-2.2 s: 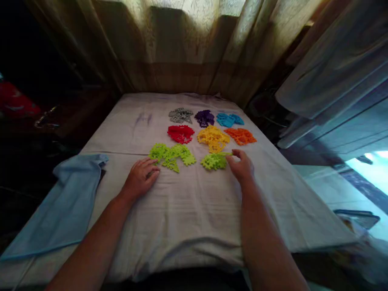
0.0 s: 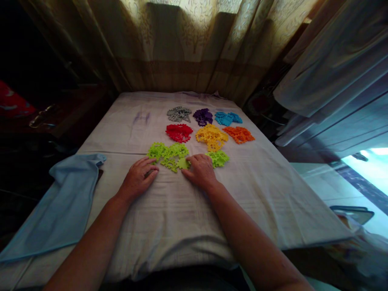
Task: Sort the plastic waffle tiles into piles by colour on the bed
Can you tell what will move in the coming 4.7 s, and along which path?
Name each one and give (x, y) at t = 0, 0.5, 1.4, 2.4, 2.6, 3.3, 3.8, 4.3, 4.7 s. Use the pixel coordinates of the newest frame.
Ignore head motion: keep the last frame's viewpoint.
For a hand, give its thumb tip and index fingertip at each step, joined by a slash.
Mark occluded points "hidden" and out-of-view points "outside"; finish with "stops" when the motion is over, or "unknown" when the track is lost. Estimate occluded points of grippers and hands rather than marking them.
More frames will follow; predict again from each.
green square tile: (184, 164) (222, 157) (222, 157) (222, 157) (222, 157) hidden hidden hidden hidden
green triangular tile: (170, 165) (170, 165) (170, 165) (168, 169) (174, 168) (219, 155) hidden hidden hidden
left hand: (157, 171)/(158, 171) (156, 172)/(158, 171) (157, 171)/(158, 171) (157, 171)/(158, 170) (157, 171)/(158, 170) (157, 171)/(158, 171) (155, 170)/(157, 170) (157, 152)/(156, 145) (172, 158)/(172, 154)
right hand: (183, 170)/(185, 162) (220, 160)/(227, 153) (201, 161)/(198, 159) (174, 176)/(172, 171) (178, 173)/(176, 167) (223, 159)/(223, 156) (221, 155)/(219, 153) (201, 160)/(197, 160) (200, 160)/(195, 161)

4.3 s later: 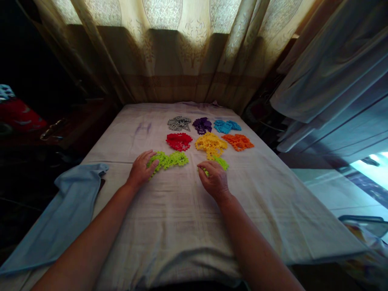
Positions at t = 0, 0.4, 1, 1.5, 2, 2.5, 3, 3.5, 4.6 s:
green square frame tile: hidden hidden hidden (177, 172) (197, 167) (215, 164) (217, 167) stops
green triangular tile: hidden hidden (182, 158) (182, 158) (182, 158) (182, 158) (182, 158) (182, 158) (195, 164)
left hand: (157, 161)/(156, 154) (172, 166)/(172, 163) (183, 173)/(183, 161) (173, 182)/(174, 171) (172, 181)/(174, 174) (172, 181)/(175, 174) (172, 180)/(175, 175) (179, 165)/(178, 159) (193, 170)/(191, 170)
right hand: (200, 168)/(196, 168) (199, 168)/(194, 169) (199, 168)/(195, 169) (181, 184)/(178, 177) (204, 164)/(200, 164) (220, 165)/(217, 167) (228, 160)/(224, 160) (231, 158)/(226, 158) (239, 157)/(235, 154)

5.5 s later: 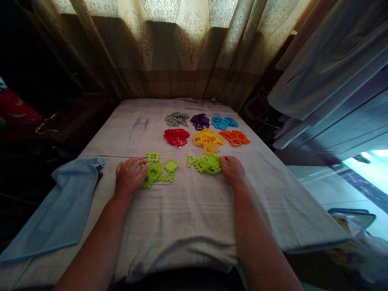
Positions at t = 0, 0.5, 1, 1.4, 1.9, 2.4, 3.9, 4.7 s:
solid green square tile: (171, 166) (174, 166) (174, 168) (187, 172) (191, 167) (191, 167) (191, 167) hidden
green triangular tile: (169, 177) (169, 177) (169, 177) (169, 177) (169, 177) (168, 175) (155, 171) (196, 164)
left hand: (147, 166)/(147, 164) (171, 175)/(171, 167) (171, 174)/(170, 173) (181, 172)/(181, 172) (169, 161)/(170, 159) (170, 180)/(168, 172) (152, 182)/(144, 169) (199, 171)/(194, 157)

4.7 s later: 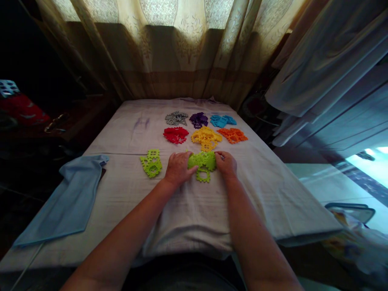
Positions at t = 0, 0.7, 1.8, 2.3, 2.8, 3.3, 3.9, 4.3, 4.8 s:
green tile with round hole: (154, 168) (154, 168) (154, 168) (154, 168) (154, 165) (177, 163) (189, 163) hidden hidden
green triangular tile: hidden hidden hidden hidden hidden hidden hidden (159, 164) (180, 165)
left hand: (196, 167)/(191, 154) (155, 175)/(149, 163) (204, 166)/(199, 152) (160, 173)/(152, 160) (154, 171)/(150, 166) (172, 159)/(172, 162) (169, 165)/(168, 161) (159, 170)/(157, 163) (182, 168)/(179, 161)

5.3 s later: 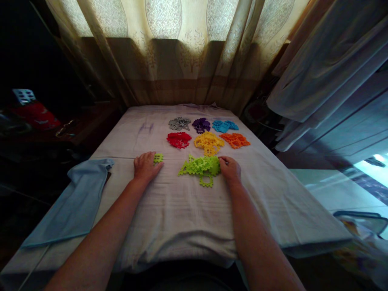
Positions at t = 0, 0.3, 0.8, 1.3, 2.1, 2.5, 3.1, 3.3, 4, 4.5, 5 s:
green four-window square tile: (158, 158) (163, 158) (183, 166) (183, 166) hidden hidden hidden hidden hidden hidden hidden
green triangular tile: hidden hidden hidden (153, 162) (189, 157) hidden hidden hidden hidden hidden hidden
pile of green tiles: (202, 167) (202, 167) (202, 167) (202, 167) (200, 166) (220, 165) (225, 167) (229, 165) (241, 158) stops
left hand: (161, 162)/(156, 154) (164, 161)/(161, 153) (170, 168)/(167, 157) (155, 166)/(155, 160) (199, 181)/(194, 156) (217, 175)/(213, 156) (206, 168)/(206, 153) (187, 168)/(189, 157) (180, 169)/(182, 161) (159, 161)/(159, 156) (142, 166)/(145, 161)
right hand: (220, 160)/(217, 159) (220, 159)/(217, 159) (222, 159)/(219, 158) (220, 158)/(218, 156) (210, 160)/(210, 156) (228, 155)/(223, 157) (233, 159)/(234, 152) (208, 172)/(209, 165) (226, 157)/(227, 151) (266, 158)/(266, 151) (263, 159)/(263, 152)

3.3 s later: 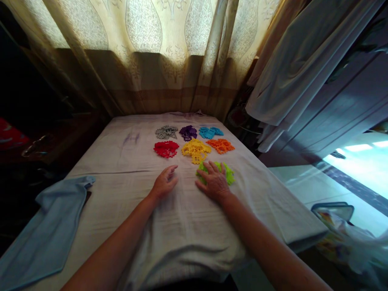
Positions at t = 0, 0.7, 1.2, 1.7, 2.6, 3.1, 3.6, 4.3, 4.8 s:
pile of green tiles: (216, 173) (227, 164) (227, 165) (227, 165) (182, 163) (171, 167) stops
pile of orange tiles: (221, 145) (221, 145) (221, 145) (221, 145) (221, 145) (215, 146) (178, 146) stops
pile of yellow tiles: (196, 150) (196, 150) (196, 150) (196, 150) (188, 146) (152, 144) stops
pile of purple tiles: (189, 133) (189, 133) (189, 133) (189, 133) (189, 133) (189, 133) (189, 133) (176, 132) (164, 133)
pile of blue tiles: (211, 132) (211, 132) (211, 132) (211, 132) (211, 132) (211, 132) (211, 132) (211, 132) (196, 133)
left hand: (176, 178)/(177, 167) (168, 181)/(170, 172) (145, 174)/(146, 168) (127, 181)/(131, 175) (130, 180)/(133, 174) (156, 164)/(150, 155) (149, 161)/(146, 154) (143, 157)/(142, 153) (143, 157)/(142, 152)
right hand: (197, 181)/(197, 173) (213, 163)/(214, 157) (249, 162)/(249, 155) (247, 164)/(246, 157) (176, 156)/(177, 151) (220, 140)/(222, 140) (196, 130)/(195, 128) (177, 133)/(180, 132) (192, 124)/(197, 122)

